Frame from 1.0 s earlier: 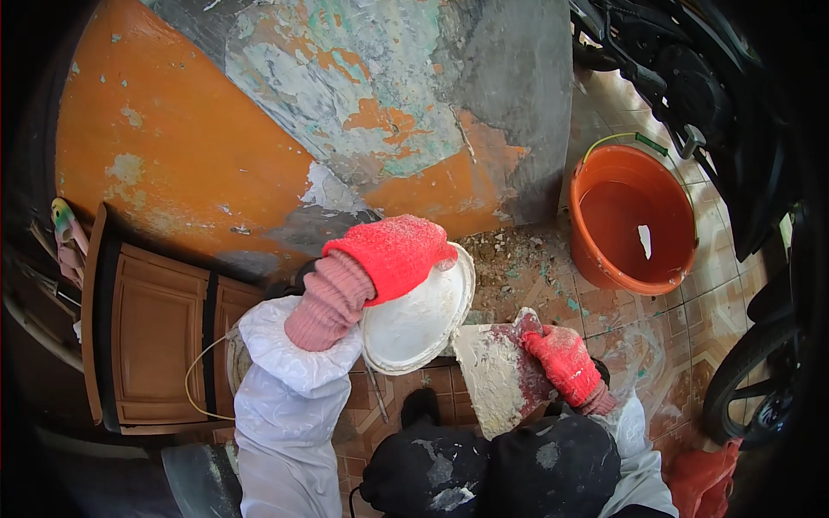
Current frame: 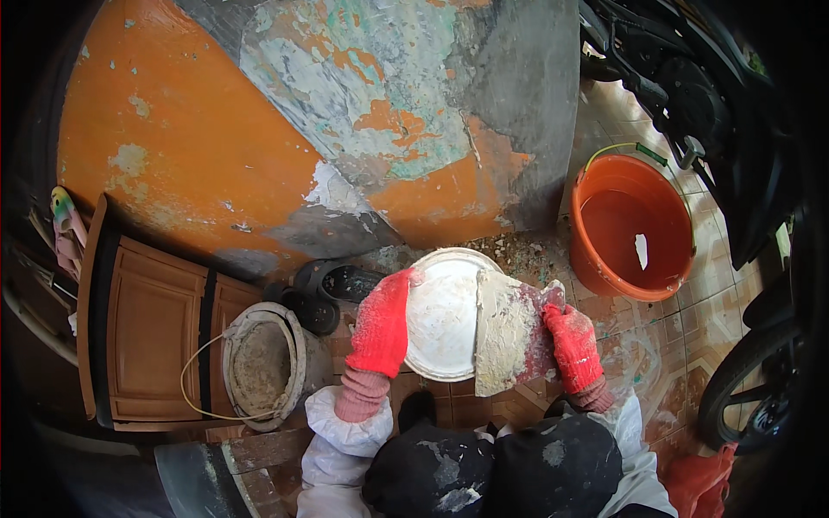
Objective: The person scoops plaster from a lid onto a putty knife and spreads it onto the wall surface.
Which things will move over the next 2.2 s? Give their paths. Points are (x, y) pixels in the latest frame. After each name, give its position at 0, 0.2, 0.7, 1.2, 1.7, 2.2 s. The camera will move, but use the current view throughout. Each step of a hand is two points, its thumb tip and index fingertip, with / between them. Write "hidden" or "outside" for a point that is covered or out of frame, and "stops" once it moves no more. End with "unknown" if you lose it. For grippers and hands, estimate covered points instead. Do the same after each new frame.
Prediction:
white round plastic lid: (448, 315) (464, 317) (474, 322) (474, 319) (474, 322) (463, 311)
wide plaster-covered putty knife: (514, 333) (496, 340) (491, 352) (515, 334) (493, 358) (507, 350)
left hand: (402, 282)/(412, 275) (427, 282)/(435, 275) (436, 278)/(446, 274) (439, 275)/(445, 265) (436, 274)/(443, 260) (423, 262)/(436, 257)
right hand: (544, 314)/(545, 319) (530, 313)/(534, 321) (523, 314)/(526, 319) (540, 310)/(542, 317) (529, 325)/(531, 325) (531, 327)/(533, 327)

